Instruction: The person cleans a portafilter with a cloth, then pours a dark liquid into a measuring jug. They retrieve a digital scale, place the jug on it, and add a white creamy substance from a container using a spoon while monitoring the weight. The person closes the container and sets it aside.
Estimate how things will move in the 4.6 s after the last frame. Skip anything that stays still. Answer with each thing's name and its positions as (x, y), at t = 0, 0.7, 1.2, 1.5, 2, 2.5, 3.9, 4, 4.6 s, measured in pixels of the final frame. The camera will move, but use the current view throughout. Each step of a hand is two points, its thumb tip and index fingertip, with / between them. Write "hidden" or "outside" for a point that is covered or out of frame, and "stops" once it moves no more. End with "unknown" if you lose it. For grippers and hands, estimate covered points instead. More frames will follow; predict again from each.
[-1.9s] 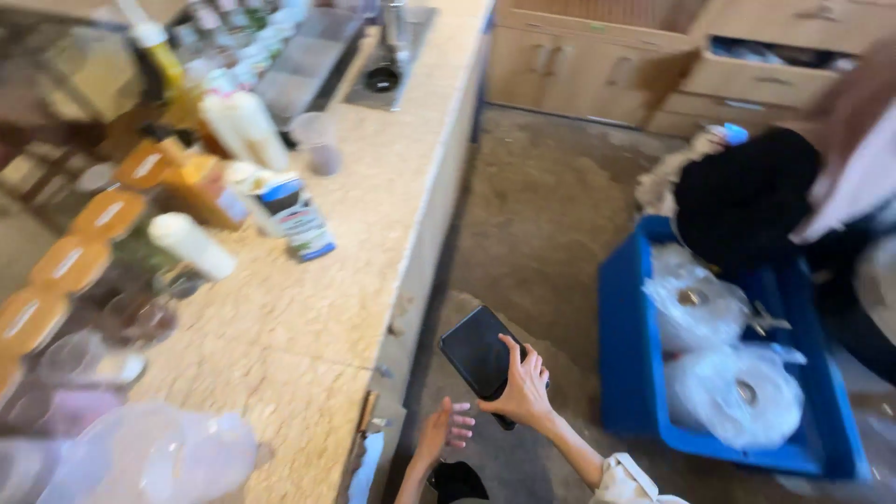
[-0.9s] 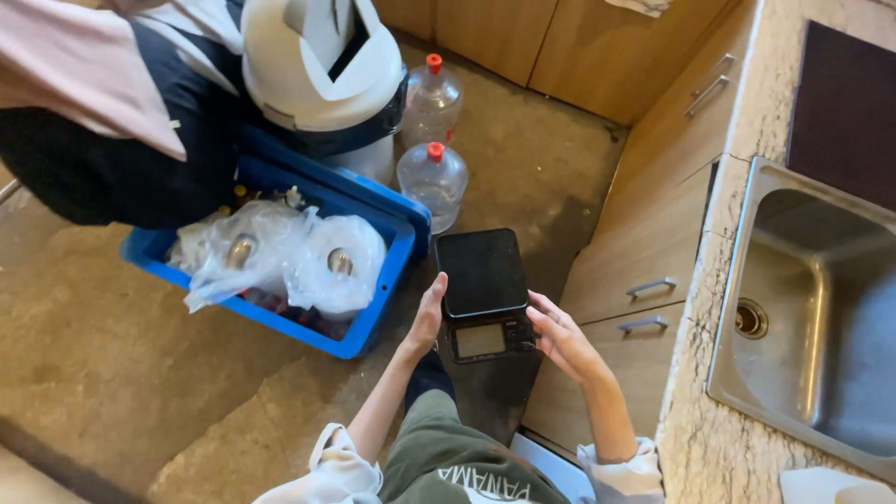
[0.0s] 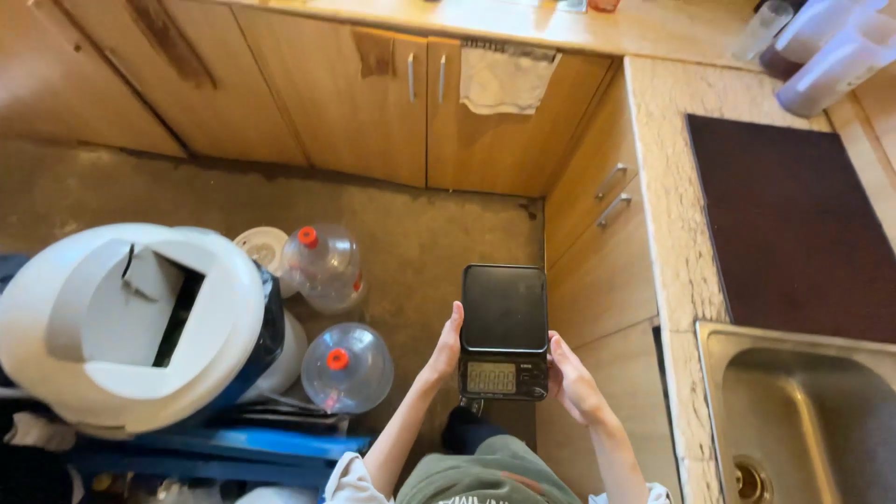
black digital scale: (504, 330) (495, 109) (503, 35) outside (489, 10) outside outside stops
left hand: (456, 303)/(489, 303) (467, 88)/(488, 97) outside outside outside outside outside outside outside
right hand: (554, 339)/(537, 340) (530, 116)/(520, 120) (533, 32)/(524, 40) outside (514, 6)/(516, 22) outside/(470, 12) outside outside outside

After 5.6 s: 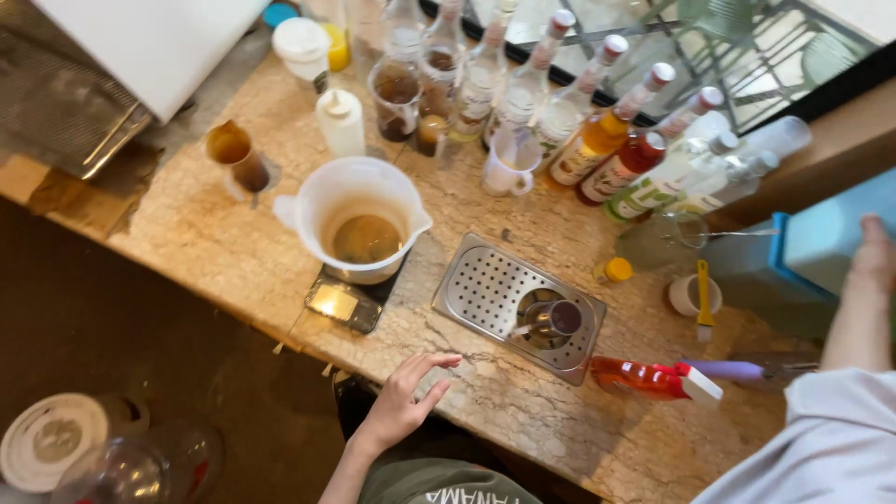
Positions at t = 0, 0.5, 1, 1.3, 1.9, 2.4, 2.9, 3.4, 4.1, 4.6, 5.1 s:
light blue plastic container: (843, 238) (735, 262) (501, 313) (421, 350) (438, 363) (452, 435) (454, 475) (239, 426) (113, 97) (182, 76) (218, 100)
blue square lid: hidden hidden (592, 325) (476, 360) (462, 372) (503, 306) (452, 358) stops
black-handled metal spoon: hidden hidden hidden hidden hidden (452, 441) (463, 500) (281, 449) (146, 133) (214, 95) (284, 137)
left hand: (448, 381)/(458, 359) (372, 372)/(377, 336) (288, 363)/(287, 366) (314, 379)/(337, 354) (404, 419)/(431, 396) (471, 279)/(475, 292) (395, 456)/(461, 372) (204, 500)/(250, 310) (146, 214)/outside (204, 182)/outside (246, 192)/(174, 22)

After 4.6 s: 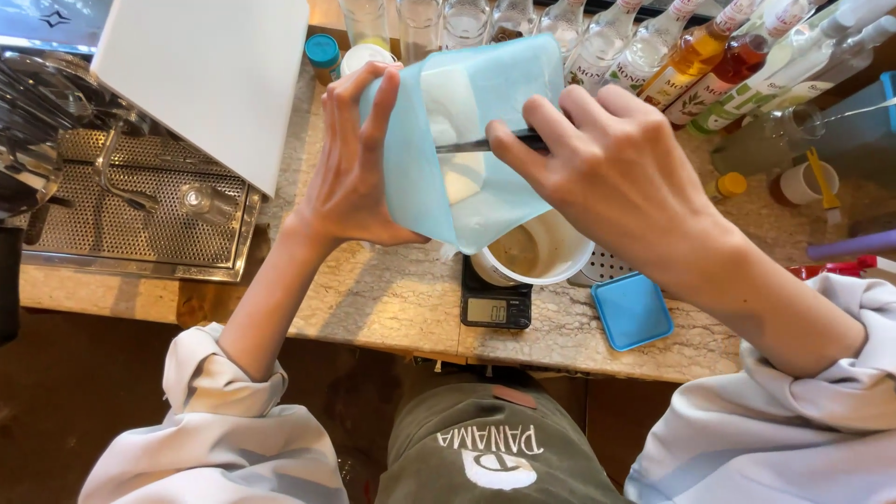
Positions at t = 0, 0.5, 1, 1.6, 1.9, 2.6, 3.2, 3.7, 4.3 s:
light blue plastic container: (462, 137) (467, 147) (460, 147) (455, 149) (466, 154) (443, 149) (469, 148) (454, 145) (477, 150)
black-handled metal spoon: (483, 144) (530, 161) (534, 167) (590, 185) (543, 157) (582, 196) (543, 167) (567, 195) (543, 163)
left hand: (462, 229)/(388, 83) (479, 224)/(436, 87) (474, 222)/(449, 91) (460, 219)/(454, 99) (477, 224)/(477, 104) (421, 216)/(449, 99) (482, 223)/(488, 103) (441, 219)/(465, 102) (492, 226)/(491, 104)
right hand: (553, 120)/(511, 125) (575, 123)/(536, 145) (571, 137)/(536, 151) (678, 167)/(591, 167) (566, 138)/(523, 147) (663, 180)/(585, 180) (582, 153)/(527, 160) (655, 181)/(571, 178) (574, 151)/(531, 158)

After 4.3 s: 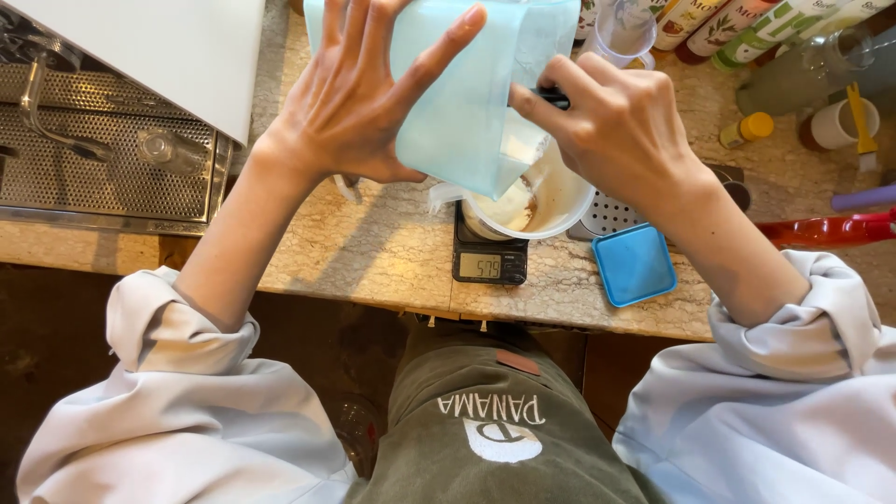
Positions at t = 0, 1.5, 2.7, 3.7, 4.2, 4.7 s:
light blue plastic container: (455, 81) (452, 84) (456, 84) (432, 87) (453, 81) (450, 85)
black-handled metal spoon: (535, 97) (523, 109) (539, 74) (577, 125) (541, 91) (546, 126)
left hand: (478, 173)/(467, 17) (470, 170)/(459, 14) (473, 169)/(471, 20) (414, 166)/(440, 21) (467, 173)/(474, 21) (444, 170)/(468, 24)
right hand: (572, 80)/(520, 91) (558, 102)/(503, 110) (567, 69)/(523, 60) (673, 116)/(583, 105) (555, 89)/(518, 76) (612, 119)/(547, 115)

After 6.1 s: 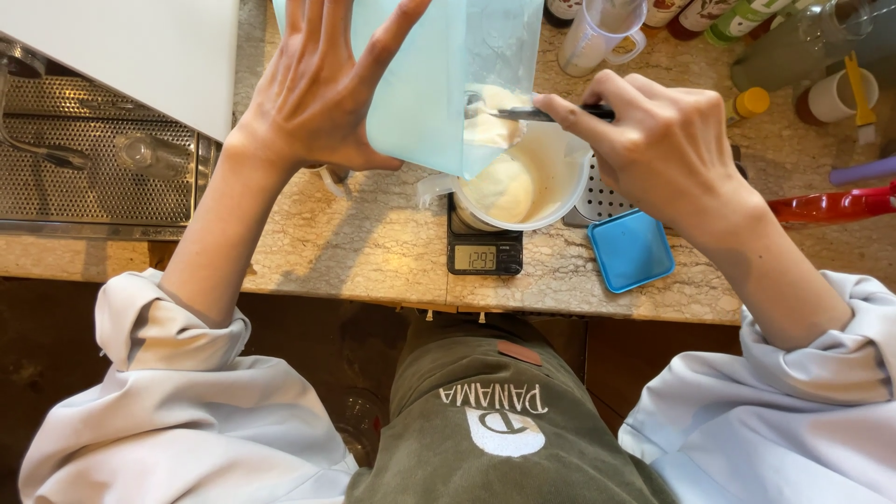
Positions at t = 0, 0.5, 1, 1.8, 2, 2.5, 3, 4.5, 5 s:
light blue plastic container: (423, 67) (416, 74) (441, 77) (427, 72) (416, 67) (433, 75) (422, 76) (442, 71) (420, 66)
black-handled metal spoon: (538, 113) (595, 122) (522, 83) (566, 130) (582, 99) (515, 75) (507, 118) (546, 121) (579, 120)
left hand: (408, 156)/outside (402, 156)/(406, 1) (441, 162)/(443, 4) (409, 158)/(423, 6) (401, 149)/outside (435, 158)/outside (424, 163)/(441, 11) (421, 159)/(480, 10) (403, 154)/(458, 6)
right hand: (617, 104)/(541, 98) (681, 117)/(607, 109) (574, 78)/(523, 71) (671, 124)/(570, 113) (671, 101)/(591, 86) (561, 65)/(514, 59) (579, 102)/(511, 107) (596, 120)/(568, 116) (635, 122)/(607, 118)

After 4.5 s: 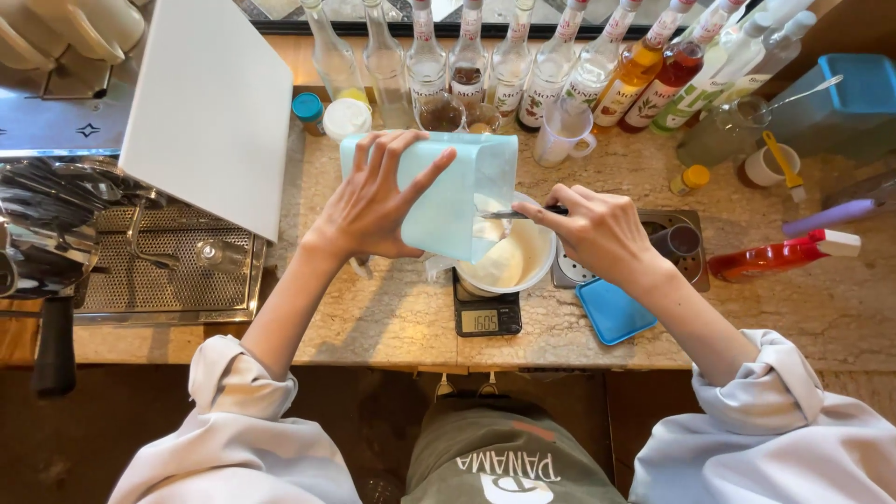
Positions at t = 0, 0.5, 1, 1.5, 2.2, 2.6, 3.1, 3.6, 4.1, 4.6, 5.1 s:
light blue plastic container: (434, 188) (419, 186) (425, 191) (416, 185) (424, 190) (424, 188) (417, 188) (417, 188) (419, 190) (422, 191) (412, 190)
black-handled metal spoon: (512, 214) (534, 213) (488, 210) (524, 221) (483, 208) (504, 210) (516, 220) (536, 210) (520, 202) (510, 212) (535, 218)
left hand: (424, 246)/(455, 154) (410, 244)/(440, 152) (434, 253)/(440, 155) (422, 249)/(433, 148) (438, 251)/(441, 151) (430, 251)/(434, 149) (414, 246)/(431, 147) (412, 245)/(427, 146) (427, 250)/(431, 148) (436, 254)/(434, 151) (418, 247)/(421, 148)
right hand: (547, 211)/(527, 209) (573, 212)/(553, 210) (526, 208)/(472, 205) (597, 210)/(532, 208) (528, 200)/(483, 202) (556, 199)/(511, 203) (580, 209)/(526, 209) (602, 207)/(544, 198) (588, 198)/(527, 191) (566, 202)/(515, 201) (598, 210)/(541, 206)

